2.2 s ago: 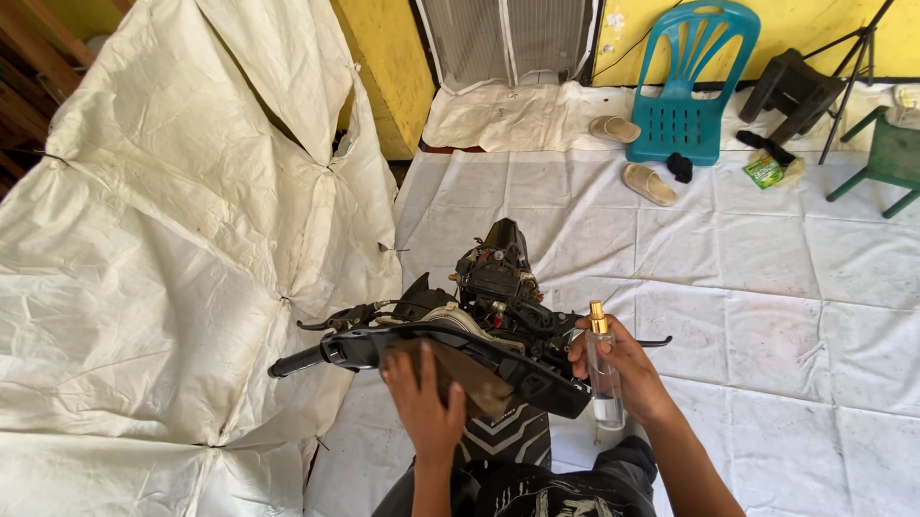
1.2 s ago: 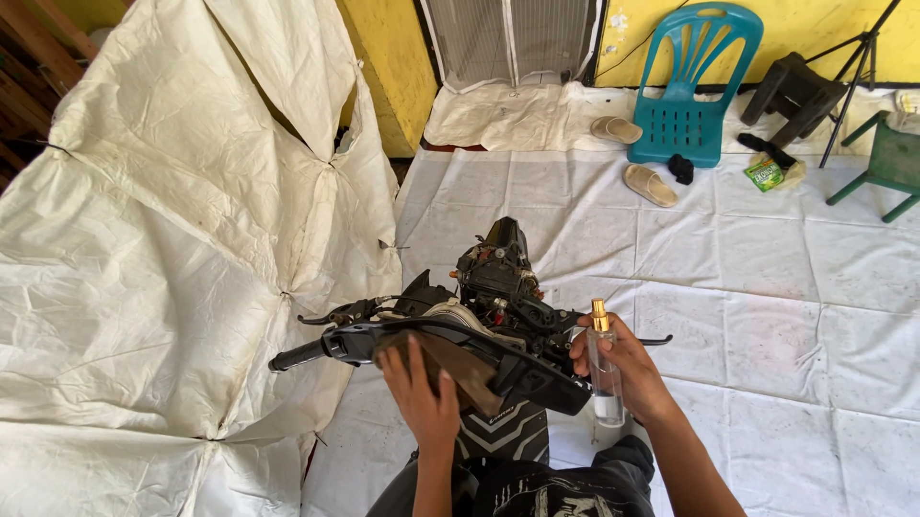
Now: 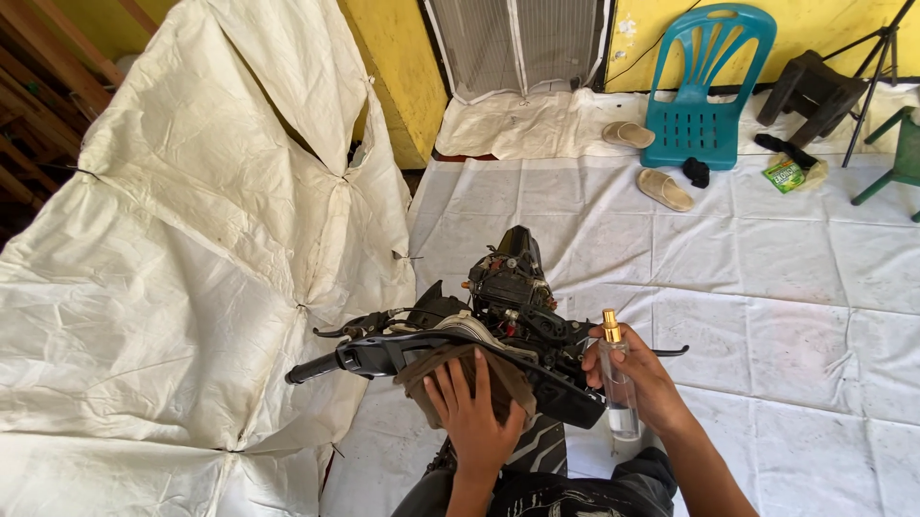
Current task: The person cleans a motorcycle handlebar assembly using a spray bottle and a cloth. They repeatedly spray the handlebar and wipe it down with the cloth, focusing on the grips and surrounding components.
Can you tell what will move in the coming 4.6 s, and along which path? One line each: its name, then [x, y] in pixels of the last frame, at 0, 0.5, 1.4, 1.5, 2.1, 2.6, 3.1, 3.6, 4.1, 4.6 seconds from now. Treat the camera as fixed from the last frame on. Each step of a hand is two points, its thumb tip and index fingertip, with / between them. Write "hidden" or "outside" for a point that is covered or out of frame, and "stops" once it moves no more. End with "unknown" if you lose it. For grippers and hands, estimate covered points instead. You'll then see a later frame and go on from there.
left hand: [513, 403]/[479, 355] [465, 373]/[436, 343] [515, 399]/[485, 356] [508, 394]/[481, 351] [545, 399]/[505, 358] [523, 401]/[501, 354] [508, 396]/[468, 346] [524, 398]/[477, 349] [514, 408]/[476, 354] [502, 400]/[470, 349]

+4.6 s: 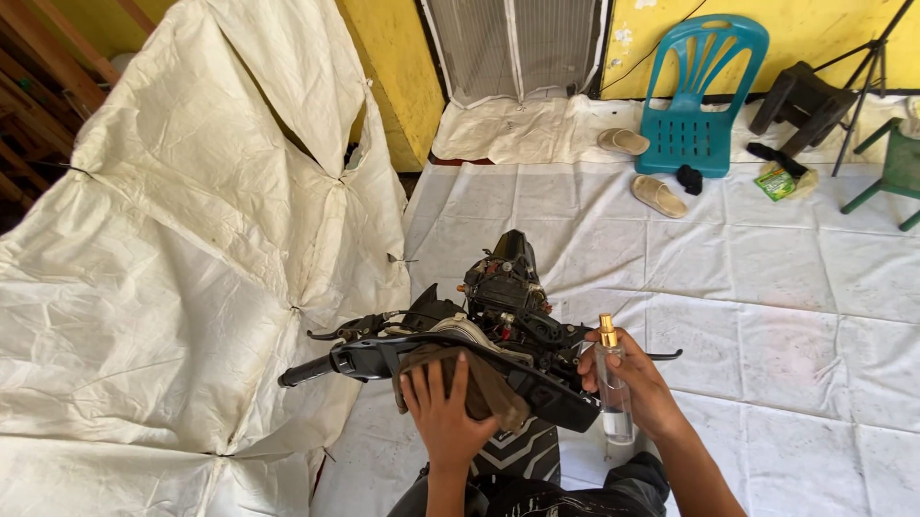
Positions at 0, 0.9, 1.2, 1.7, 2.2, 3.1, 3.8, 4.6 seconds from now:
left hand: [495, 405]/[463, 354] [513, 414]/[472, 367] [507, 412]/[469, 368] [482, 393]/[439, 357] [513, 413]/[485, 369] [488, 398]/[453, 350] [498, 398]/[464, 353] [486, 395]/[462, 343]
right hand: [610, 355]/[585, 335] [612, 355]/[588, 335] [609, 354]/[586, 336] [611, 354]/[587, 334] [613, 354]/[588, 334] [624, 347]/[600, 327] stops

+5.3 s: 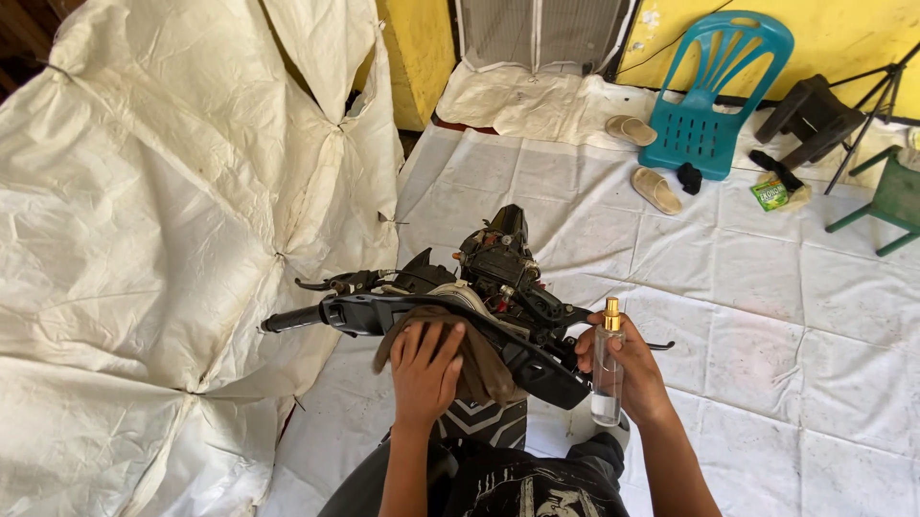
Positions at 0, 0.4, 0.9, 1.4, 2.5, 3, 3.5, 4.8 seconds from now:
left hand: [460, 356]/[459, 323] [454, 355]/[417, 326] [481, 372]/[458, 335] [468, 360]/[428, 325] [471, 374]/[452, 337] [446, 359]/[434, 328] [468, 381]/[453, 341] [476, 375]/[456, 338]

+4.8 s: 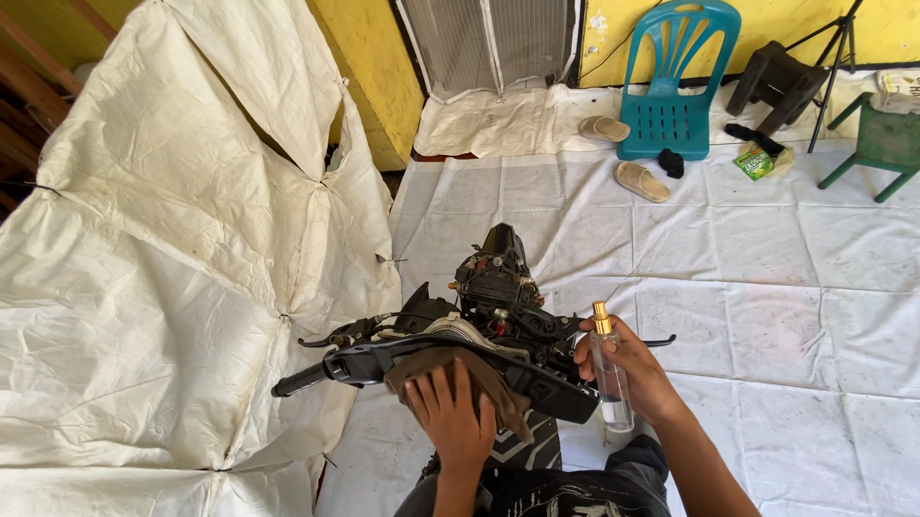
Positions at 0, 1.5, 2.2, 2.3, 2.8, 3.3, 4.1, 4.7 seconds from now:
left hand: [485, 396]/[459, 363] [476, 393]/[450, 360] [459, 392]/[432, 364] [463, 399]/[437, 370] [490, 402]/[468, 368] [478, 395]/[450, 361] [492, 392]/[472, 361] [491, 404]/[466, 369]

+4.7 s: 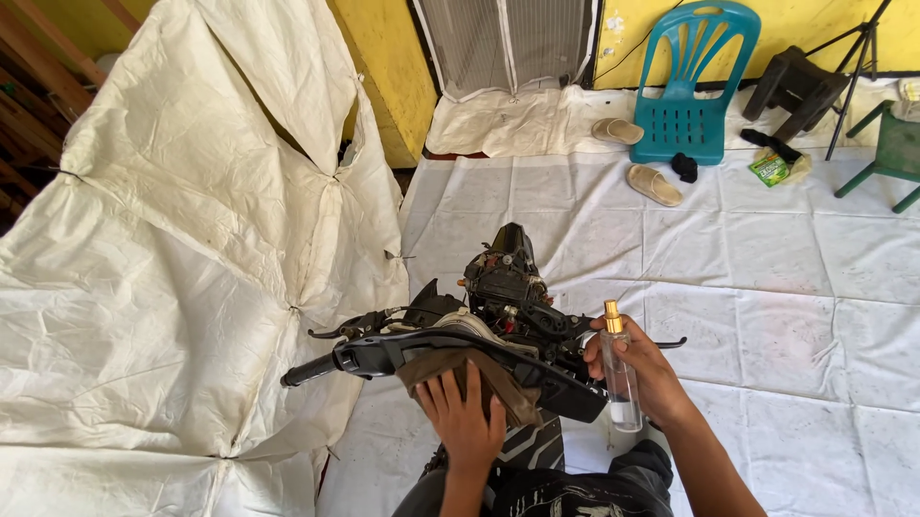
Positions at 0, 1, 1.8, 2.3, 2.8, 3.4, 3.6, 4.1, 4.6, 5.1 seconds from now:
left hand: [497, 398]/[473, 363] [506, 393]/[485, 354] [473, 377]/[448, 345] [487, 391]/[455, 356] [477, 377]/[451, 346] [482, 385]/[462, 354] [473, 387]/[446, 356] [491, 392]/[467, 356] [493, 388]/[459, 351] [492, 392]/[469, 356]

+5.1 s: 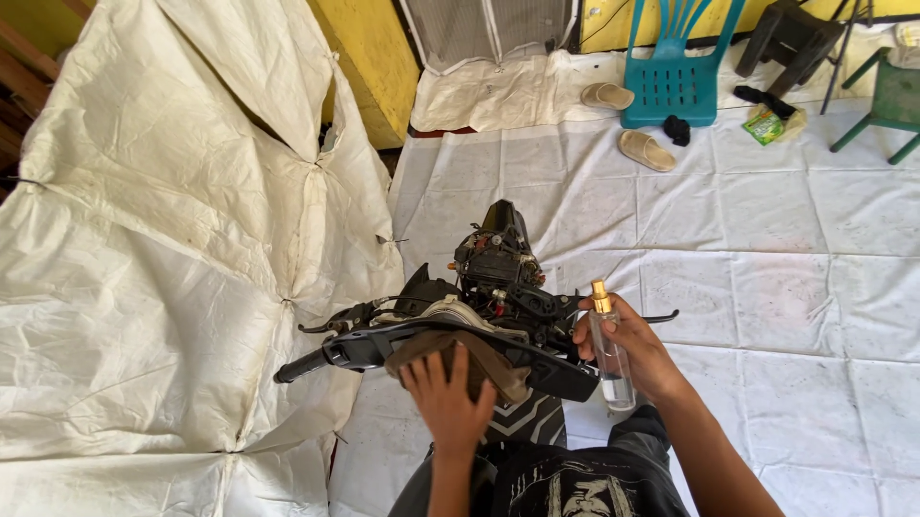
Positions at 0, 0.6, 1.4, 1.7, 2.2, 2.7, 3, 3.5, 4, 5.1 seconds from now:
left hand: [486, 377]/[461, 343] [481, 375]/[455, 343] [492, 375]/[467, 342] [500, 379]/[474, 345] [463, 359]/[442, 329] [500, 381]/[477, 345] [492, 378]/[465, 342] [471, 371]/[442, 336] [490, 379]/[469, 348] [438, 359]/[408, 335]

